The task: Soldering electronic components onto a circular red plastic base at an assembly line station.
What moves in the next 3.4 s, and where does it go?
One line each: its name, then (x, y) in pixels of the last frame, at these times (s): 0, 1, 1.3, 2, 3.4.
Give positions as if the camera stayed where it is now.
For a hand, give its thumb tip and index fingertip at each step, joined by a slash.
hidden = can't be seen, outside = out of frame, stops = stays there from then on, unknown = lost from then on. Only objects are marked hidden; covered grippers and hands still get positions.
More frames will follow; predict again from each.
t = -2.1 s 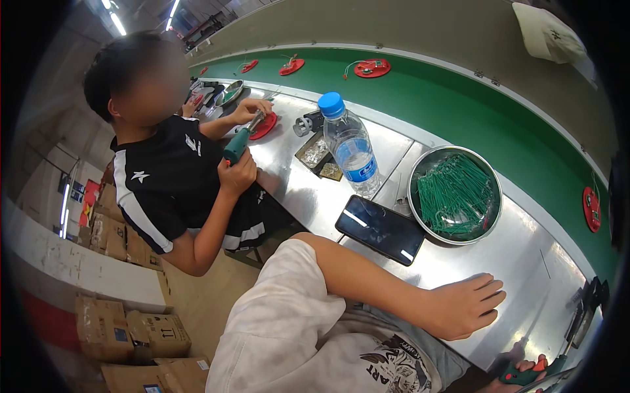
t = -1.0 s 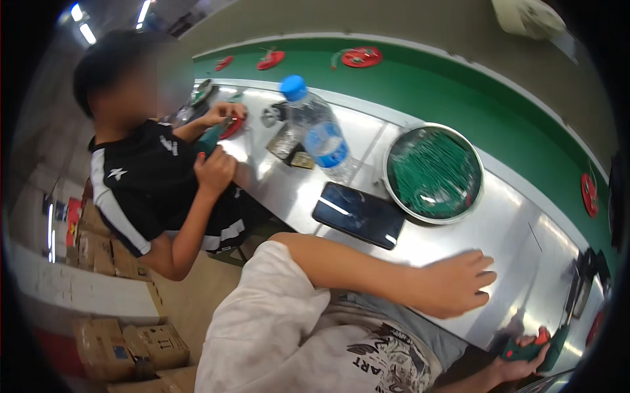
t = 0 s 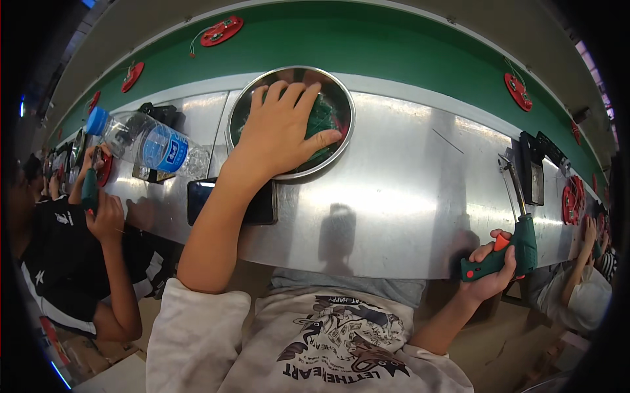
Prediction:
left hand: (337, 135)/(315, 87) (312, 94)/(303, 108) (314, 102)/(310, 107) (318, 111)/(311, 109) (277, 87)/(291, 98)

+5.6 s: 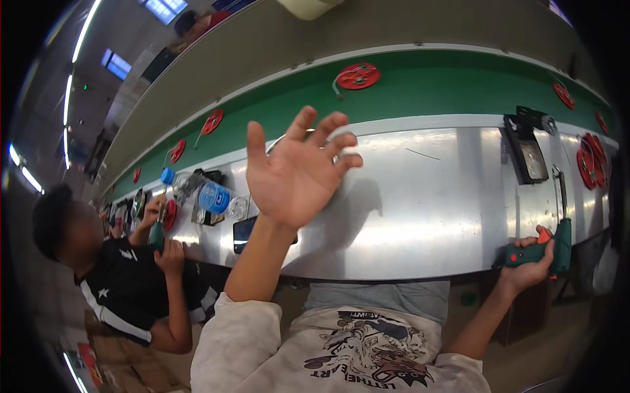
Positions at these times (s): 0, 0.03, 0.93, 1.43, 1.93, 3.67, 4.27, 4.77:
green soldering gun: (560, 246) (560, 245) (560, 246) (553, 239) (556, 225) (524, 255) (458, 288) (464, 286)
round red base with circuit board: (358, 76) (358, 76) (382, 70) (397, 71) (374, 212) (361, 199) (369, 208) (369, 209)
left hand: (248, 121)/(312, 108) (248, 128)/(309, 115) (374, 65)/(362, 59) (391, 70)/(390, 75) (384, 206)/(383, 198) (364, 214)/(364, 206) (376, 224)/(377, 216) unknown
right hand: (550, 239)/(539, 223) (551, 240)/(540, 223) (551, 244)/(541, 230) (543, 235)/(535, 228) (546, 224)/(534, 219) (506, 262)/(505, 238) (434, 299)/(442, 288) (439, 300)/(444, 287)

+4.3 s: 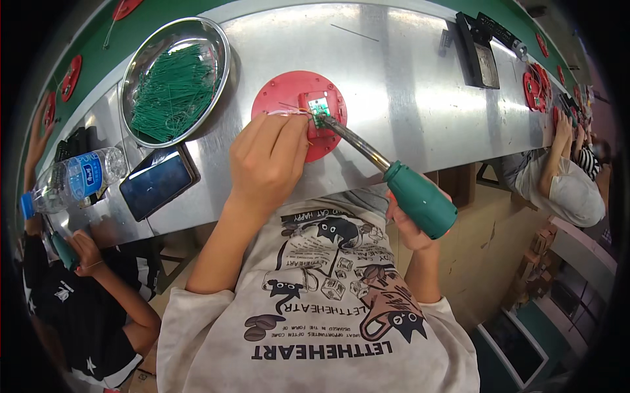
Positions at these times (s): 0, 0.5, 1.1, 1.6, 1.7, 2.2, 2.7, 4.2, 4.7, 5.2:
green soldering gun: (413, 195) (418, 191) (441, 193) (432, 190) (430, 194) (418, 195) (416, 196) (466, 131) (466, 120) (478, 143)
round red base with circuit board: (299, 116) (296, 121) (293, 127) (304, 126) (304, 128) (309, 129) (306, 130) (345, 95) (328, 123) (358, 29)
right hand: (389, 207)/(394, 193) (393, 206)/(394, 190) (418, 211)/(408, 182) (414, 208)/(404, 177) (413, 211)/(404, 178) (390, 209)/(395, 190) (389, 209)/(394, 191) (456, 140)/(435, 122) (457, 127)/(434, 117) (468, 141)/(452, 127)

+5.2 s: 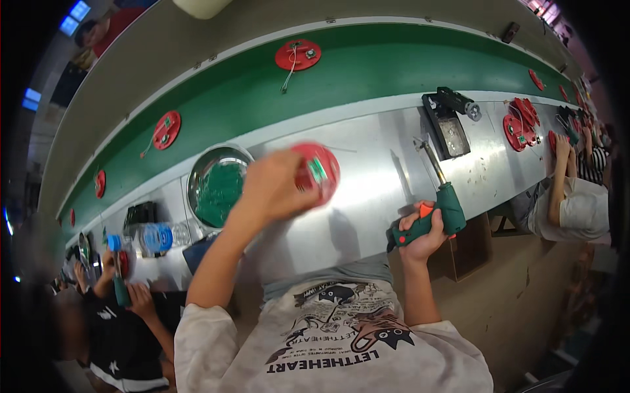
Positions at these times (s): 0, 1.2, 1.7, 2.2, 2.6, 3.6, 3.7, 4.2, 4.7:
green soldering gun: (449, 208) (448, 202) (450, 201) (451, 203) (446, 203) (418, 221) (412, 230) (409, 237) (409, 234)
round red base with circuit board: (309, 175) (239, 99) stops
round red base with circuit board: (297, 55) (310, 213) (313, 213) stops
left hand: (309, 184)/(295, 159) (314, 209)/(310, 199) (231, 179)/(233, 172) (238, 178)/(238, 173) (233, 175)/(232, 171) (299, 216)/(297, 212) (310, 217)/(308, 213) (314, 215)/(311, 212) (314, 214)/(312, 211)
right hand: (439, 210)/(425, 201) (442, 204)/(423, 199) (444, 203)/(425, 197) (444, 205)/(425, 199) (438, 208)/(420, 200) (402, 234)/(397, 212) (397, 245)/(394, 226) (390, 252)/(394, 243) (390, 253)/(392, 243)

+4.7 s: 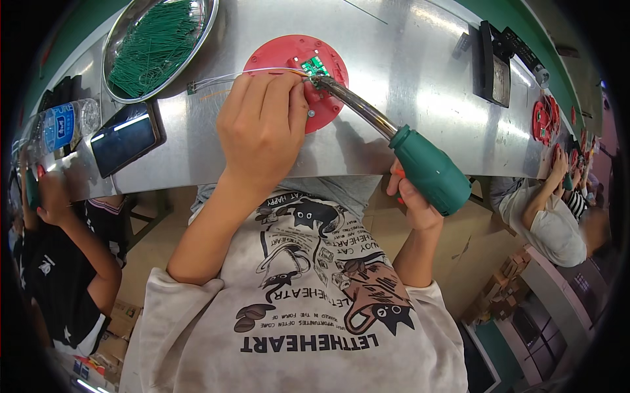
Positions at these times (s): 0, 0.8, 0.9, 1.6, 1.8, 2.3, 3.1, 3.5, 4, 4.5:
green soldering gun: (425, 166) (441, 161) (441, 162) (429, 166) (423, 166) (429, 162) (426, 166) (424, 166) (437, 166) (463, 150)
right hand: (392, 181)/(397, 168) (420, 175)/(410, 150) (420, 175)/(410, 151) (403, 182)/(400, 154) (395, 180)/(397, 155) (403, 180)/(400, 149) (402, 183)/(401, 148) (398, 182)/(399, 151) (409, 181)/(405, 152) (448, 160)/(436, 131)

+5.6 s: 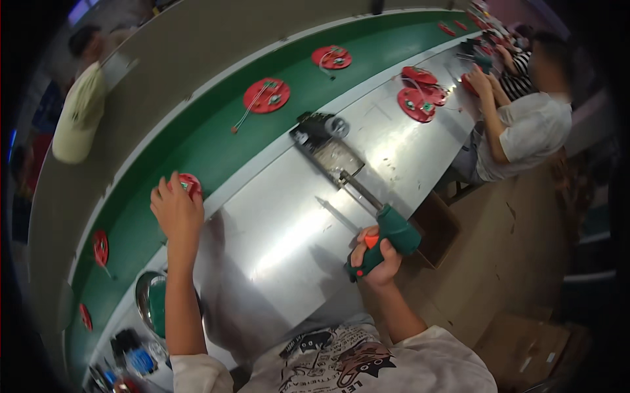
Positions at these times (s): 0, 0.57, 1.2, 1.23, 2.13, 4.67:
green soldering gun: (397, 231) (404, 232) (400, 207) (399, 207) (396, 209) (333, 292)
round red base with circuit board: (185, 190) (176, 163) (176, 163) (176, 163) (176, 163) hidden
round red base with circuit board: (267, 95) (279, 95) (235, 289) (234, 292) (237, 303) (237, 303)
left hand: (199, 190)/(184, 172) (271, 92)/(263, 95) (230, 286)/(225, 284) (228, 289)/(224, 287) (161, 299)/(157, 292) (240, 303)/(236, 302)
right hand: (389, 241)/(369, 233) (393, 240)/(374, 231) (393, 209)/(370, 209) (391, 207)/(367, 209) (389, 213)/(367, 214) (325, 311)/(321, 298)

